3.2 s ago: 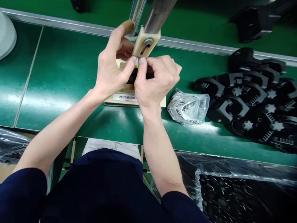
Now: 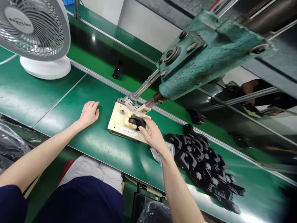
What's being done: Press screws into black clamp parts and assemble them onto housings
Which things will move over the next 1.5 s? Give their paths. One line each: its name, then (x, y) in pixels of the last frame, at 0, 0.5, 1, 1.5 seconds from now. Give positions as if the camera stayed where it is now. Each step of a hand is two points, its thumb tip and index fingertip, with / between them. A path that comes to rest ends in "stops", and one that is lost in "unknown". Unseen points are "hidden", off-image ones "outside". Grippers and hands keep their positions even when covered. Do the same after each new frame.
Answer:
black plastic clamp part: (138, 122) (144, 138) (142, 154) (145, 161)
left hand: (97, 109)/(100, 103) (105, 122)/(107, 116) (127, 158)/(120, 129) (127, 163)/(122, 134)
right hand: (142, 125)/(142, 117) (144, 144)/(149, 131) (141, 162)/(158, 156) (146, 172)/(165, 165)

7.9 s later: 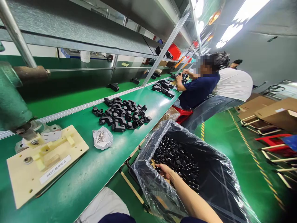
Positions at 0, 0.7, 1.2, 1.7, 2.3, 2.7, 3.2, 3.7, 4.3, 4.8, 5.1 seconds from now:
black plastic clamp part: hidden hidden outside outside (84, 173) (54, 145) (57, 159) stops
black knob with threaded stud: hidden hidden (84, 218) outside hidden hidden hidden hidden hidden hidden hidden

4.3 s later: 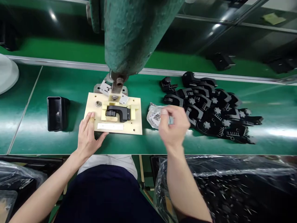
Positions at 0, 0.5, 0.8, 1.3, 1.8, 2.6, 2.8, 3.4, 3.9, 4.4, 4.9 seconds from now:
left hand: (108, 131)/(95, 113) (99, 138)/(90, 125) (108, 146)/(108, 135) (120, 151)/(125, 138) (119, 149)/(123, 143) (121, 149)/(125, 144) (121, 149)/(125, 144) stops
right hand: (158, 111)/(154, 110) (157, 118)/(157, 119) (162, 116)/(160, 117) (164, 127)/(165, 125) (171, 118)/(170, 117) (162, 118)/(160, 115) (164, 117)/(161, 115) (157, 118)/(157, 119) (167, 116)/(169, 113) (166, 117)/(168, 116) (165, 121)/(166, 119)

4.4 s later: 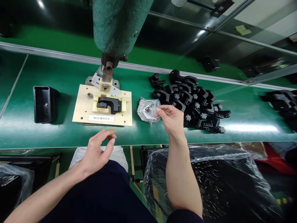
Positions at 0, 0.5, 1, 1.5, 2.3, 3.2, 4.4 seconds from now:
small metal screw: hidden (155, 114) (121, 138) (114, 136) (106, 138) (102, 91) hidden
left hand: (113, 139)/(117, 135) (113, 139)/(117, 134) (113, 139)/(117, 135) (111, 137)/(111, 129) (104, 138)/(104, 126) (102, 90)/(98, 75) (104, 88)/(101, 70)
right hand: (155, 108)/(157, 108) (154, 112)/(155, 110) (126, 135)/(128, 128) (117, 136)/(121, 125) (107, 140)/(107, 143) (104, 90)/(102, 93) (107, 88)/(105, 93)

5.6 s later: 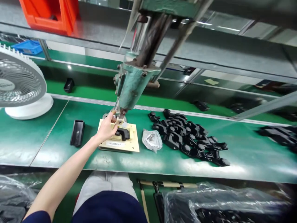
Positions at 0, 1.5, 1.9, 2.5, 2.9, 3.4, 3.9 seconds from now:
black plastic clamp part: (123, 133) (123, 133) (123, 131) (131, 151) (142, 166) (144, 164) (127, 174)
black rectangular housing: (77, 133) (76, 130) (76, 130) (78, 132) (78, 130) (84, 130) (87, 160)
left hand: (115, 123)/(116, 111) (77, 134)/(73, 124) (77, 133)/(72, 123) (83, 132)/(76, 126) (85, 131)/(79, 128) (89, 131)/(84, 128) (82, 146)/(93, 150)

